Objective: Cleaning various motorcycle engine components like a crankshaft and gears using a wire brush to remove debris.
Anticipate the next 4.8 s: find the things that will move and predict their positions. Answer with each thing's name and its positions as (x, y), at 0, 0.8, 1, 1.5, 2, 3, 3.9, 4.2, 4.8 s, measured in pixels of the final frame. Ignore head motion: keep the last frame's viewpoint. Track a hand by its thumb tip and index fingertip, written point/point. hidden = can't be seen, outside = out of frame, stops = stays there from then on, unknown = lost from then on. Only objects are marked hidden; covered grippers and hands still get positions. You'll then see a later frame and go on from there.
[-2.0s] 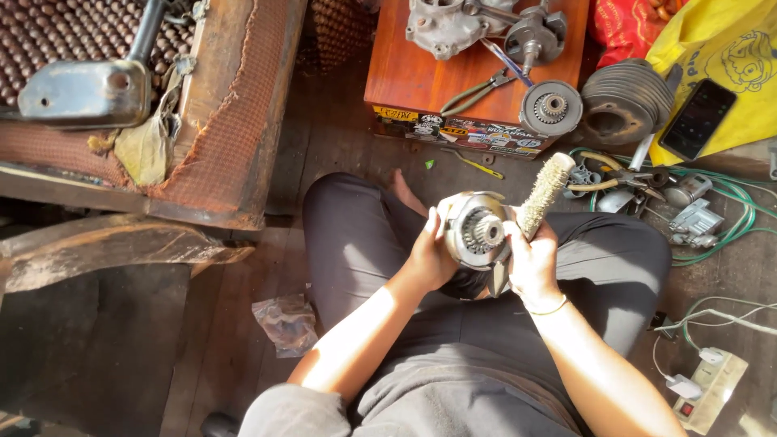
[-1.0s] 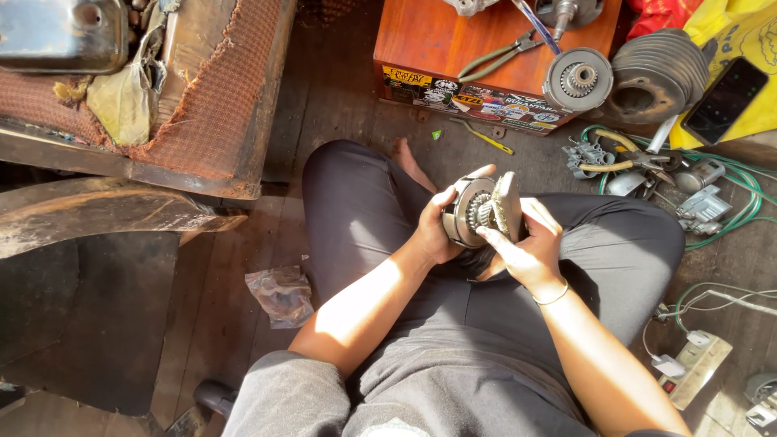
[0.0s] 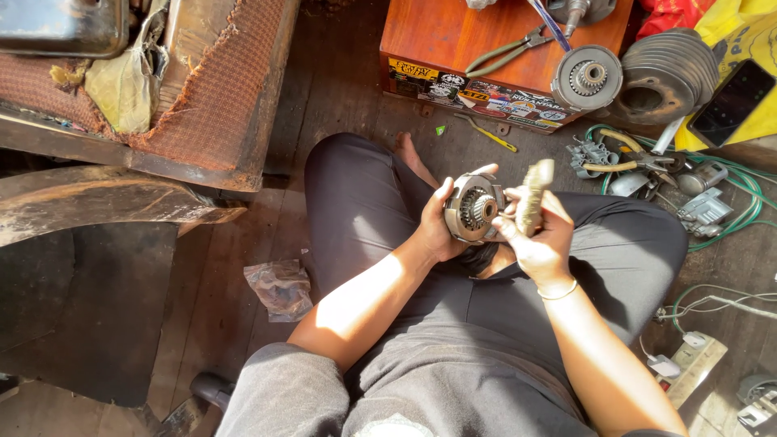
wooden-handled wire brush: (531, 204) (494, 255) (492, 257) (492, 260) (491, 269) (501, 248) (530, 211) (514, 203) (537, 201)
notched metal clutch basket with gear: (475, 208) (471, 210) (472, 210) (467, 209) (467, 212) (481, 215) (475, 209) (481, 208) (488, 197)
left hand: (447, 175)/(491, 166) (440, 182)/(500, 161) (440, 184)/(504, 163) (432, 178)/(506, 162) (428, 183)/(504, 162) (458, 210)/(513, 173) (455, 199)/(495, 155) (471, 194)/(489, 151) (482, 176)/(473, 169)
right hand: (491, 217)/(509, 194) (485, 234)/(476, 216) (476, 237)/(465, 217) (478, 244)/(480, 218) (478, 248)/(472, 227) (474, 235)/(498, 214) (491, 229)/(509, 200) (487, 227)/(504, 206) (521, 202)/(516, 195)

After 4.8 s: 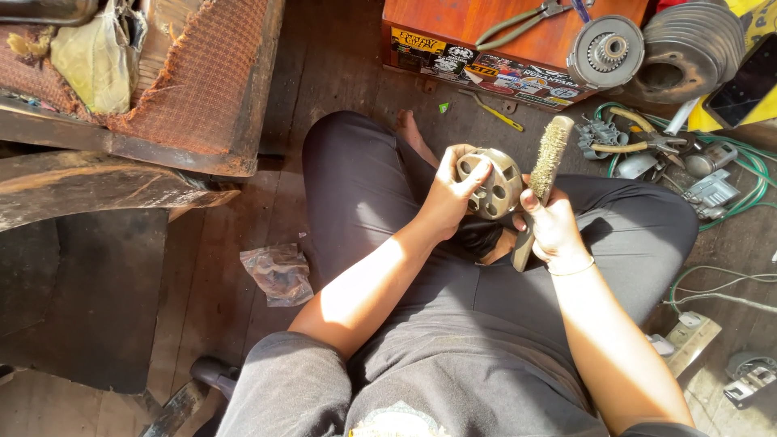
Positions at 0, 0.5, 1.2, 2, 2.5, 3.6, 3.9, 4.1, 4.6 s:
wooden-handled wire brush: (541, 188) (544, 189) (552, 190) (541, 182) (553, 196) (592, 154) (588, 156) (585, 155) (582, 159)
notched metal clutch basket with gear: (490, 183) (494, 181) (511, 182) (499, 175) (461, 178) outside outside outside outside
left hand: (486, 161)/(475, 153) (473, 159)/(478, 144) (489, 171)/(488, 165) (454, 140)/(476, 139) (434, 147)/(445, 148) outside outside outside outside
right hand: (525, 189)/(520, 181) (530, 180)/(524, 176) (550, 175)/(535, 188) (500, 204)/(522, 185) (515, 197)/(544, 178) (570, 152)/(571, 141) (565, 154)/(566, 143) stops

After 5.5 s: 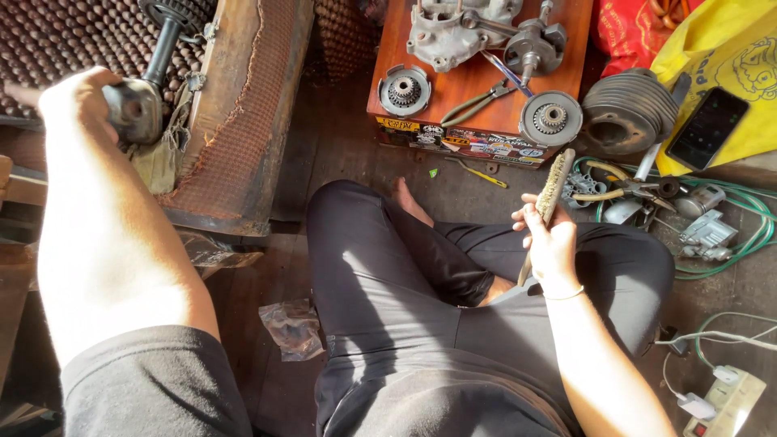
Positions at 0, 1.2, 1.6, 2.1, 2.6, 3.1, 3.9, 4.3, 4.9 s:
wooden-handled wire brush: (545, 210) (554, 239) (535, 228) (564, 232) (567, 230) (521, 251) (533, 242) (562, 224) (578, 223)
shiny oblong metal cover: (115, 112) (487, 225) (499, 253) (500, 248) (495, 248) (488, 242) (492, 241) (485, 240) (483, 237)
left hand: (113, 78)/(23, 85) (454, 224)/(430, 215) (493, 286)/(499, 217) (489, 279)/(492, 215) (497, 279)/(490, 213) (484, 261)/(479, 208) (482, 263)/(486, 208) (480, 260)/(477, 207) (486, 263)/(474, 205)
right hand: (529, 208)/(526, 198) (533, 234)/(536, 224) (517, 261)/(531, 231) (567, 219)/(570, 208) (561, 219)/(558, 189) (535, 225)/(544, 177) (539, 219)/(539, 182) (571, 206)/(581, 173) (580, 206)/(595, 168)

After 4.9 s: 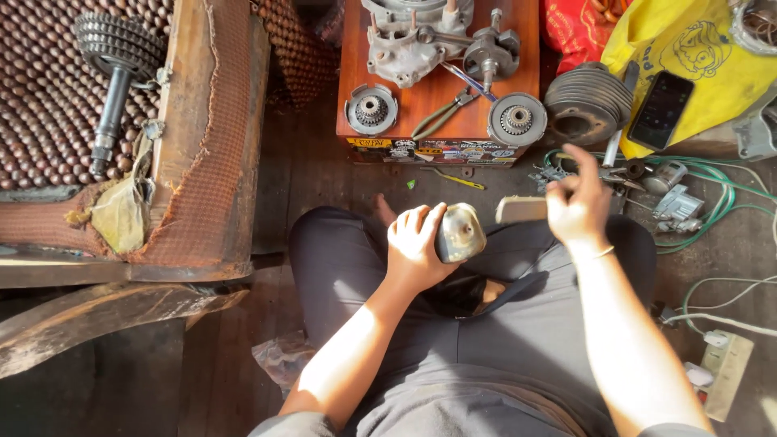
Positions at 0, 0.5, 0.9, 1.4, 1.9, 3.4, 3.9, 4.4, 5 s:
wooden-handled wire brush: (549, 208) (524, 226) (502, 240) (529, 213) (524, 211) (511, 235) (557, 171) (521, 202) (704, 247)
shiny oblong metal cover: (459, 233) (460, 229) (463, 234) (460, 229) (463, 234) (459, 233) (455, 231) (442, 217) (454, 220)
left hand: (465, 259)/(446, 204) (466, 256)/(448, 200) (465, 262)/(451, 204) (457, 255)/(451, 202) (449, 259)/(455, 209) (460, 265)/(450, 205) (460, 264)/(442, 204) (453, 252)/(425, 195) (452, 247)/(432, 197)
right hand: (549, 190)/(558, 152) (533, 198)/(539, 157) (509, 210)/(509, 166) (531, 192)/(531, 154) (526, 194)/(524, 161) (510, 199)/(509, 175) (570, 160)/(566, 148) (528, 221)/(538, 205) (631, 248)/(619, 220)

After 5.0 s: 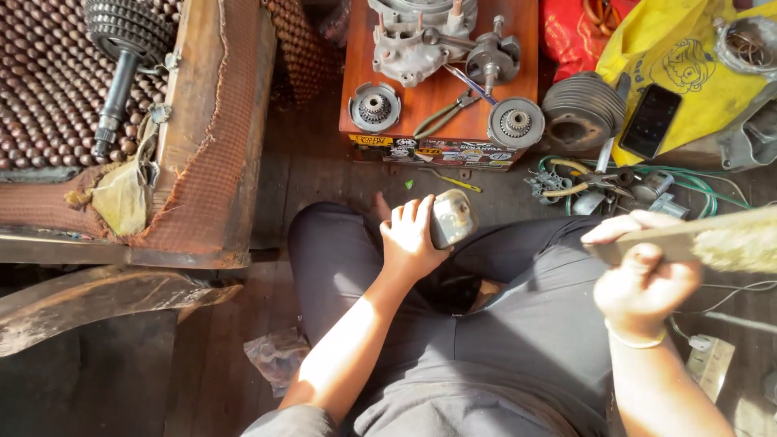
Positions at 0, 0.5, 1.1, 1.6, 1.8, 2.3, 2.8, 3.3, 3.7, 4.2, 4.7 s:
wooden-handled wire brush: (692, 240) (602, 248) (494, 228) (568, 196) (497, 212) (491, 218) (495, 223) (492, 239) (496, 214) (470, 248) (473, 244)
shiny oblong metal cover: (452, 218) (451, 222) (449, 221) (452, 215) (453, 221) (463, 234) (460, 226) (454, 228) (443, 230) (432, 223) (439, 239)
left hand: (449, 245)/(432, 195) (451, 256)/(432, 199) (447, 253)/(430, 198) (450, 250)/(432, 195) (451, 254)/(435, 198) (467, 263)/(447, 205) (465, 267)/(449, 202) (459, 255)/(442, 202) (456, 243)/(438, 203) (406, 185)/(428, 198) (424, 194)/(438, 213)
right hand: (625, 242)/(613, 217) (549, 253)/(542, 246) (516, 256)/(520, 243) (539, 235)/(533, 227) (517, 243)/(522, 240) (517, 231)/(506, 207) (526, 210)/(506, 191) (521, 213)/(503, 198) (518, 210)/(497, 195) (484, 236)/(489, 225) (490, 224)/(494, 223)

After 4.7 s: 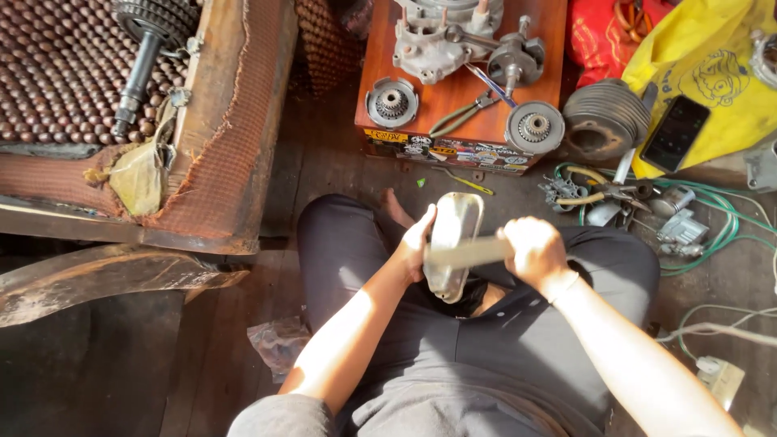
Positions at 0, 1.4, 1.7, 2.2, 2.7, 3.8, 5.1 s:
wooden-handled wire brush: (486, 251) (472, 240) (480, 233) (479, 225) (475, 212) (453, 221) (446, 254)
shiny oblong metal cover: (452, 244) (442, 230) (443, 229) (444, 219) (446, 243) (446, 261) (444, 254)
left hand: (440, 198)/(452, 218) (419, 211)/(429, 207) (427, 218)/(439, 211) (414, 204)/(447, 200) (451, 216)/(459, 216) (444, 230)/(469, 244) (441, 243)/(462, 257)
right hand: (504, 232)/(509, 232) (502, 243)/(507, 233) (494, 247)/(506, 233) (481, 243)/(482, 244) (487, 233)/(490, 227) (464, 250)/(466, 229) (465, 263)/(464, 244)

